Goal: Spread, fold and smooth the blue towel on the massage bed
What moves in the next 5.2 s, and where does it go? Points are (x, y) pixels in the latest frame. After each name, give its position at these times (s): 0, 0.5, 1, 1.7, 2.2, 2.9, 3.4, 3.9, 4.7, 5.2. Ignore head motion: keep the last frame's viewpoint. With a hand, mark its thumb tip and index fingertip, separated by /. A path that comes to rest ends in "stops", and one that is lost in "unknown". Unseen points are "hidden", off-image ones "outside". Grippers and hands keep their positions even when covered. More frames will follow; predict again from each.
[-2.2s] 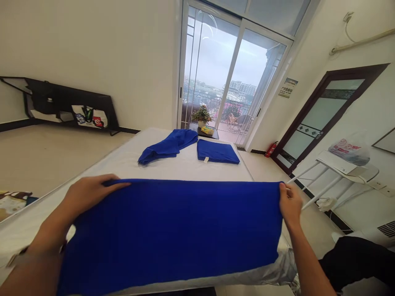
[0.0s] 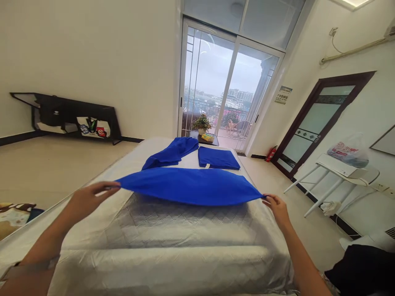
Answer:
blue towel: (190, 184) (190, 195) (189, 201) (187, 202) (194, 202) (187, 203) stops
right hand: (267, 195)/(266, 195) (266, 218)/(264, 217) (245, 198)/(242, 196) (237, 193)/(238, 188) (237, 193)/(239, 188) (240, 195)/(242, 189) (239, 192)/(241, 187) (191, 183)/(194, 177) (241, 188)/(245, 184) (193, 183)/(197, 176)

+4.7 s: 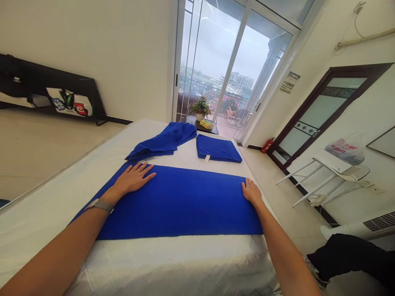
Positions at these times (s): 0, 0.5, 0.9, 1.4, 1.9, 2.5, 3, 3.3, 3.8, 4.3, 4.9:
left hand: (154, 175)/(153, 165) (154, 175)/(153, 165) (154, 175)/(153, 165) (152, 176)/(152, 167) (204, 180)/(200, 171) (149, 170)/(143, 161) (144, 170)/(141, 161) (143, 169)/(140, 161) (142, 170)/(139, 161) (138, 171)/(134, 162) (201, 180)/(197, 171)
right hand: (243, 183)/(247, 179) (191, 177)/(196, 170) (216, 180)/(220, 174) (241, 183)/(245, 178) (241, 183)/(245, 178) unknown

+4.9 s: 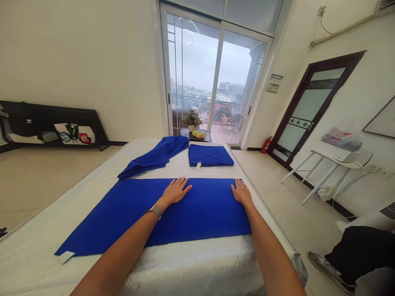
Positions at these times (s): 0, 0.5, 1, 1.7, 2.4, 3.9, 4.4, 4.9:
left hand: (192, 187)/(189, 179) (139, 186)/(135, 178) (141, 186)/(136, 178) (139, 186)/(135, 178) (194, 187)/(193, 179) (131, 189)/(134, 180) (128, 191)/(134, 183) (142, 183)/(138, 177)

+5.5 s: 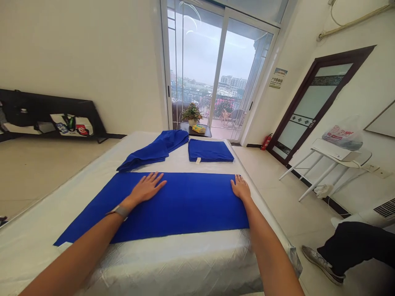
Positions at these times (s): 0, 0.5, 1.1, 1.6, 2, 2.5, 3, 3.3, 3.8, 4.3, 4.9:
left hand: (163, 183)/(162, 174) (109, 213)/(120, 202) (162, 220)/(167, 201) (88, 244)/(107, 227) (101, 232)/(114, 220) (182, 223)/(186, 202) (92, 237)/(101, 223) (96, 239)/(106, 224) (96, 243)/(106, 224) (91, 244)/(100, 226) (185, 214)/(184, 195)
right hand: (231, 180)/(236, 175) (230, 179)/(230, 172) (195, 204)/(202, 192) (241, 205)/(246, 195) (240, 205)/(245, 195) unknown

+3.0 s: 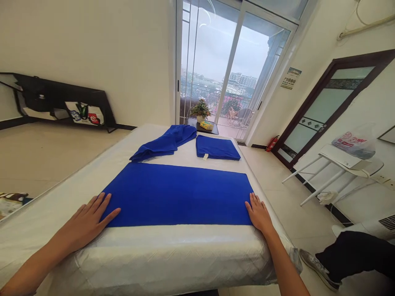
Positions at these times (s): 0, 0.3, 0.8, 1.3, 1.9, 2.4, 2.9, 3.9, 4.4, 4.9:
left hand: (108, 219)/(116, 207) (111, 221)/(120, 208) (111, 224)/(120, 209) (107, 225)/(115, 209) (193, 206)/(192, 188) (113, 203)/(123, 193) (110, 204)/(120, 193) unknown
right hand: (246, 203)/(250, 194) (241, 198)/(245, 189) (189, 200)/(197, 189) (246, 202)/(254, 195) unknown

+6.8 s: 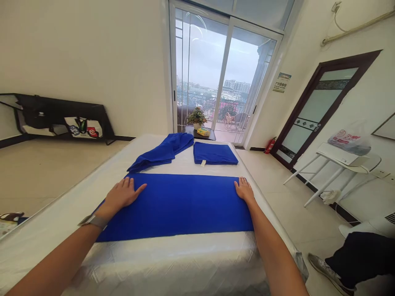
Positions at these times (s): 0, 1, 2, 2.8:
right hand: (235, 182)/(240, 177) (235, 182)/(240, 177) (214, 182)/(218, 177) (235, 182)/(238, 177)

